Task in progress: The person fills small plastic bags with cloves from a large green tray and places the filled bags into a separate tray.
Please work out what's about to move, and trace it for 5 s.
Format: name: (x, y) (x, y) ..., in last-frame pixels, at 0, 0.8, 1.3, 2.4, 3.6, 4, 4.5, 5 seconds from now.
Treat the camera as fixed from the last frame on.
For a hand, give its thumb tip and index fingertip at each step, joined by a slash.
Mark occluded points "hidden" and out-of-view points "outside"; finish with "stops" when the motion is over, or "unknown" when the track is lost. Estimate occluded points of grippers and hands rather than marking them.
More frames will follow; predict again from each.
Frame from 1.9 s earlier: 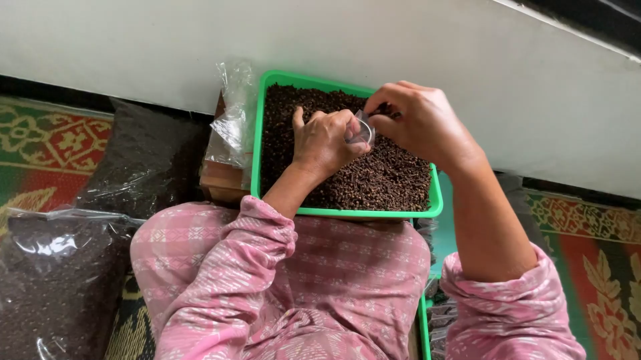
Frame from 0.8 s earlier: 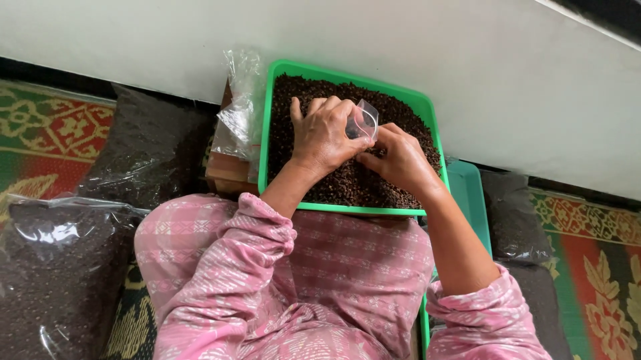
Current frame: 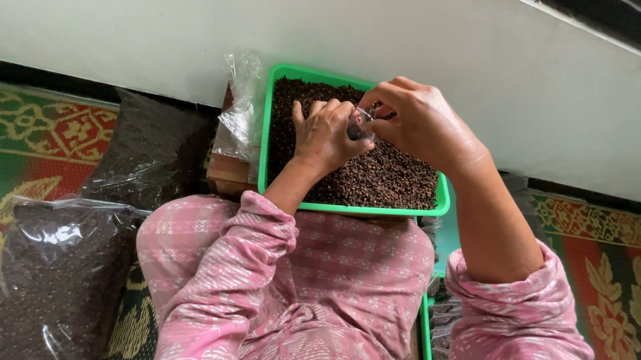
small clear zip bag of cloves: (360, 125) (359, 122) (363, 123) (371, 122) (409, 200) (430, 212) (409, 203) (379, 183)
left hand: (366, 141)/(354, 126) (370, 139)/(352, 122) (368, 142)/(354, 126) (388, 145)/(380, 134) (429, 185)/(420, 174) (445, 198)/(432, 202) (409, 192)/(395, 187) (378, 171)/(361, 186)
right hand: (372, 127)/(362, 104) (371, 164)/(370, 150) (384, 117)/(379, 102) (395, 127)/(396, 112) (430, 185)/(433, 178) (460, 202)/(460, 204) (435, 172)/(443, 192) (400, 147)/(409, 162)

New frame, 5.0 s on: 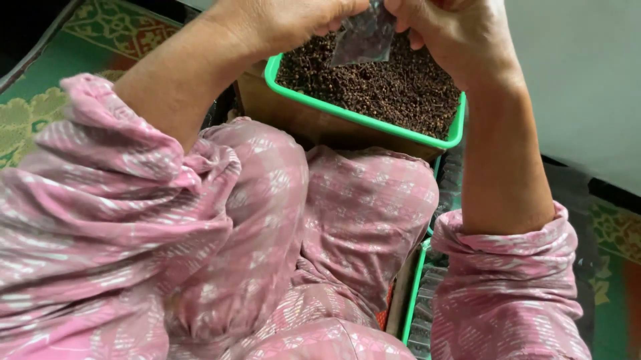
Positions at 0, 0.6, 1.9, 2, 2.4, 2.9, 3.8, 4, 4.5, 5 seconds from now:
small clear zip bag of cloves: (365, 35) (538, 110) hidden hidden hidden hidden hidden hidden hidden hidden
small clear zip bag with red seal: hidden hidden hidden hidden hidden hidden hidden hidden (265, 40) (255, 10)
left hand: (361, 10)/(341, 22) (345, 83)/(348, 76) (380, 116)/(385, 114) (379, 112)/(384, 109) (326, 64)/(326, 64) (258, 26)/(248, 25) (258, 20)/(261, 23) (217, 31)/(224, 19) (247, 51)/(246, 54) (237, 15)/(236, 21)
right hand: outside/(403, 24) (562, 106)/(562, 107) (491, 158)/(505, 152) (493, 154)/(500, 149) (518, 148)/(522, 143) (506, 130)/(504, 128) (493, 136)/(491, 132) (496, 132)/(493, 128) (482, 123)/(479, 117) (480, 125)/(477, 121)

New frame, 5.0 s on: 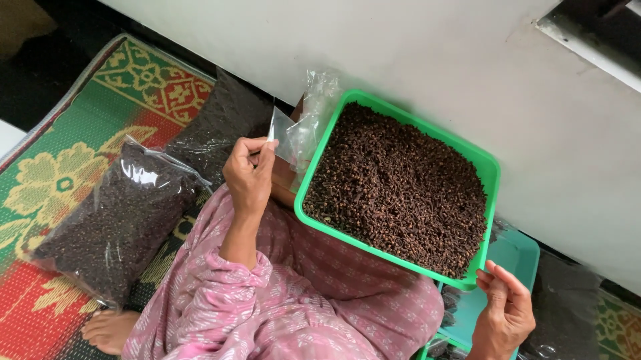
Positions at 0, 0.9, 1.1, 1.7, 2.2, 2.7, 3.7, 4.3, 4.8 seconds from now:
small clear zip bag with red seal: (289, 138) (415, 222) (426, 234) (427, 229) (431, 234) (422, 238) (426, 229) (438, 233) (432, 231)
left hand: (271, 144)/(269, 147) (414, 217)/(413, 163) (425, 233)/(434, 208) (438, 234)/(417, 227) (443, 225)/(439, 222) (443, 248)/(415, 238) (437, 242)/(416, 234) (428, 238)/(424, 219) (419, 208)/(414, 213)
right hand: (501, 278)/(499, 269) (430, 240)/(469, 205) (435, 241)/(469, 204) (463, 248)/(491, 224) (460, 247)/(473, 225) (451, 245)/(463, 223) (450, 243)/(451, 230) (448, 246)/(454, 246) (450, 248)/(452, 249)

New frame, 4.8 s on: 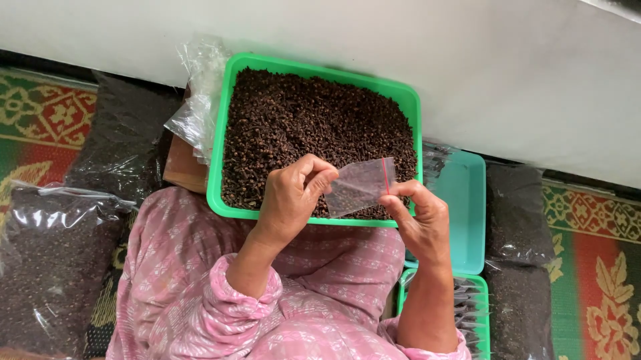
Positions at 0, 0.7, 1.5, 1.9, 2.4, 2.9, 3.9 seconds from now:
small clear zip bag with red seal: (360, 187) (361, 183) (364, 171) (348, 183) (265, 149) (310, 140) (346, 125)
left hand: (336, 169)/(335, 175) (350, 186)/(337, 157) (386, 197)/(363, 136) (369, 189)/(351, 163) (301, 155)/(263, 130) (338, 149)/(313, 121) (356, 137)/(342, 114)
right hand: (383, 198)/(386, 197) (383, 197)/(387, 196) (358, 191)/(369, 191) (347, 208)/(352, 181) (286, 166)/(285, 128) (319, 174)/(325, 152) (354, 129)/(347, 109)

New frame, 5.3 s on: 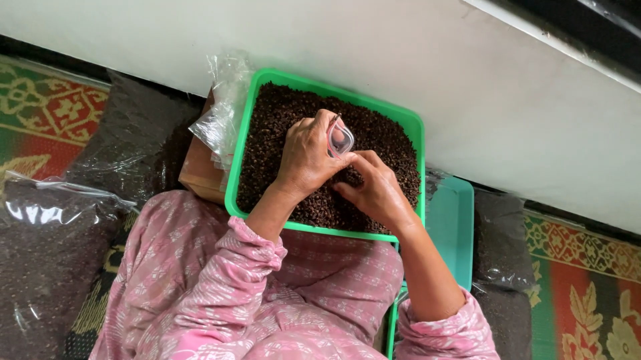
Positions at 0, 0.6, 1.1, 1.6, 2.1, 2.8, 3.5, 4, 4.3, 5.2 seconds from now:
small clear zip bag with red seal: (339, 138) (347, 139) (325, 138) (333, 145) (343, 149) (345, 149) (337, 151) (338, 149) (338, 148) (331, 147)
left hand: (355, 161)/(338, 127) (357, 159)/(343, 128) (345, 159)/(331, 114) (344, 170)/(343, 124) (355, 174)/(353, 130) (356, 173)/(348, 132) (341, 166)/(343, 129) (344, 165)/(344, 130) (341, 165)/(342, 130) (338, 163)/(337, 130)
right hand: (337, 188)/(341, 162) (362, 144)/(354, 126) (347, 163)/(345, 142) (348, 188)/(347, 171) (359, 196)/(356, 181) (357, 149)/(352, 128) (353, 212)/(359, 173) (369, 163)/(365, 151) (358, 147)/(354, 124) (354, 181)/(350, 161)

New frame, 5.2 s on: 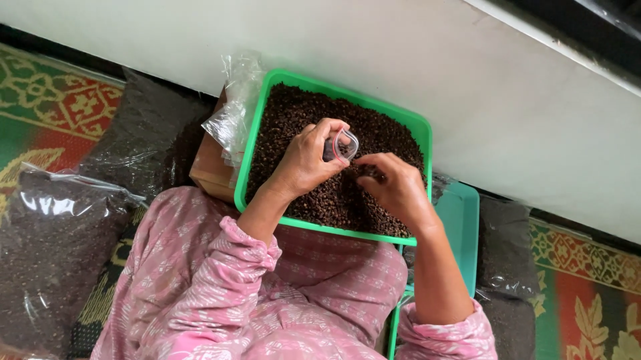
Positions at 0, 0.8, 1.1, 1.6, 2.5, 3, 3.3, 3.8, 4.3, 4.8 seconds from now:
small clear zip bag with red seal: (340, 147) (344, 145) (366, 141) (394, 164) (413, 186) (402, 199) (400, 193) (433, 202) (449, 215) (428, 198)
left hand: (346, 163)/(345, 130) (350, 164)/(349, 130) (374, 171)/(366, 122) (394, 187)/(391, 159) (412, 211)/(409, 177) (417, 199)/(410, 189) (409, 186)/(404, 181) (388, 207)/(394, 198) (372, 212)/(382, 210) (371, 207)/(380, 206)
right hand: (360, 181)/(358, 161) (353, 164)/(351, 157) (387, 150)/(386, 141) (413, 168)/(422, 159) (438, 187)/(443, 183) (411, 195)/(414, 191) (411, 200)/(418, 181) (465, 197)/(463, 198) (466, 220)/(463, 218) (440, 202)/(440, 199)

